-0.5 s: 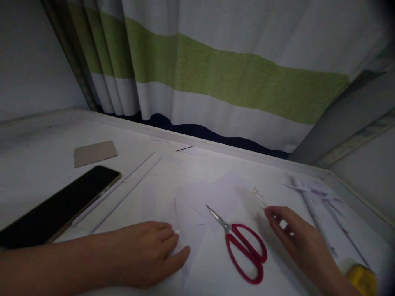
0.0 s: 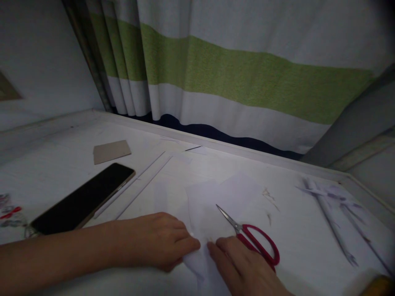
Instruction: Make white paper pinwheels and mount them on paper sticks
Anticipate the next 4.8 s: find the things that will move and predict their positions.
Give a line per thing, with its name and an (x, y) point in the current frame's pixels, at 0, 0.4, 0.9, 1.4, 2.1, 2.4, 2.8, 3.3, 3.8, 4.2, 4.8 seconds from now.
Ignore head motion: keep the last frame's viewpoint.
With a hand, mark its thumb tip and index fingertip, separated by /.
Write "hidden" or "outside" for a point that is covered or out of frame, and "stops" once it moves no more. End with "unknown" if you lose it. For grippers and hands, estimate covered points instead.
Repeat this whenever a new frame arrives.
white paper square with diagonal cuts: (200, 251) (200, 251) (200, 251) (197, 260) (201, 275) (199, 280) (196, 280) stops
small toothpick piece: (257, 217) (238, 228) (208, 244) (205, 249) (206, 258) (203, 271) (199, 277) (199, 278) stops

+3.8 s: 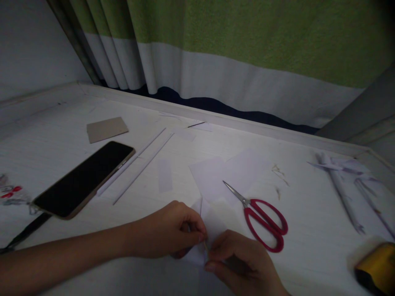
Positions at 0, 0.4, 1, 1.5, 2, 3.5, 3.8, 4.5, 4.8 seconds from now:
white paper square with diagonal cuts: (203, 251) (203, 251) (204, 248) (203, 250) (203, 250) (202, 252) (206, 255) (209, 257) (211, 259)
small toothpick piece: (206, 248) (205, 248) (204, 249) (205, 250) (205, 249) (206, 257) (203, 257) hidden hidden
left hand: (206, 238)/(206, 252) (205, 238)/(205, 252) (204, 238)/(208, 243) (205, 241)/(206, 252) (204, 238)/(204, 253) (214, 293)/(208, 274) (213, 288)/(211, 265) (205, 293)/(208, 267) (209, 286)/(205, 271)
right hand: (208, 269)/(211, 269) (207, 268)/(209, 270) (208, 268)/(210, 271) (209, 271)/(209, 273) (207, 267)/(206, 271) (209, 269)/(209, 268) (219, 263)/(213, 267) (247, 287)/(234, 269) (261, 280)/(230, 269)

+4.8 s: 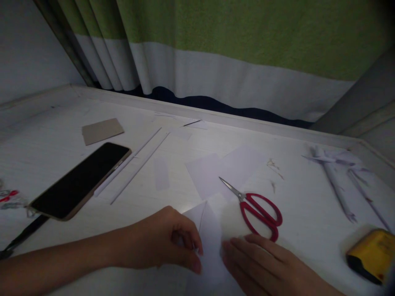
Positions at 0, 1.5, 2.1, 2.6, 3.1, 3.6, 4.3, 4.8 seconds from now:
white paper square with diagonal cuts: (207, 251) (201, 251) (201, 250) (199, 245) (199, 246) (198, 247) (198, 246) (192, 245)
left hand: (204, 275)/(202, 263) (192, 283)/(199, 249) (195, 272)/(197, 259) (193, 290)/(191, 268) (193, 286)/(192, 266) (196, 283)/(198, 246) (197, 274)/(200, 246) (196, 281)/(202, 246)
right hand: (254, 268)/(225, 260) (220, 261)/(210, 263) (207, 253)/(201, 254) (210, 246)/(197, 246) (205, 248)/(193, 248) (206, 247)/(195, 244) (208, 248)/(202, 247) (194, 273)/(188, 261)

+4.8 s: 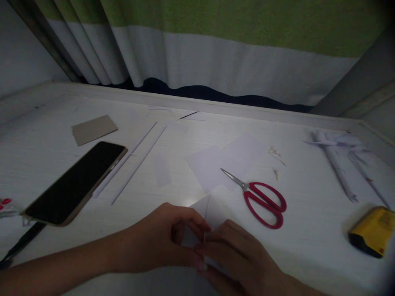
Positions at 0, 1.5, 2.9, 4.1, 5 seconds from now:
white paper square with diagonal cuts: (199, 238) (201, 245) (201, 244) (200, 244) (202, 248)
small toothpick piece: (204, 240) (192, 263) (195, 271) (194, 270) (192, 273)
left hand: (206, 273)/(210, 239) (196, 294)/(194, 255) outside/(198, 276) outside/(195, 270) outside/(195, 277)
right hand: (204, 266)/(196, 255) (213, 271)/(205, 263) (213, 282)/(202, 282) (213, 278)/(202, 278) (257, 188)/(254, 199)

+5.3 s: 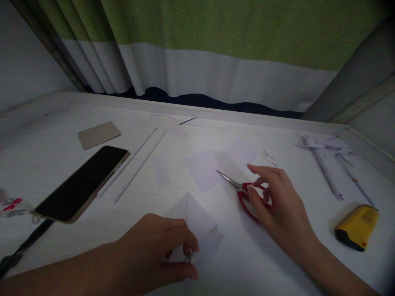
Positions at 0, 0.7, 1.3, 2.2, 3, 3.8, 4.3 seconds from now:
white paper square with diagonal cuts: (199, 240) (197, 238) (199, 250) (204, 247) (181, 272) (193, 257) (192, 250)
left hand: (193, 279)/(191, 255) (203, 284)/(184, 257) (224, 231)/(211, 233) (218, 227)/(216, 241) (194, 250)/(191, 250) (201, 243)/(199, 247) (192, 254)/(193, 253)
right hand: (251, 192)/(249, 169) (199, 277)/(195, 260) (205, 276)/(199, 278) (205, 280)/(194, 277) (200, 293)/(193, 284) (205, 288)/(201, 276) (200, 286)/(195, 276)

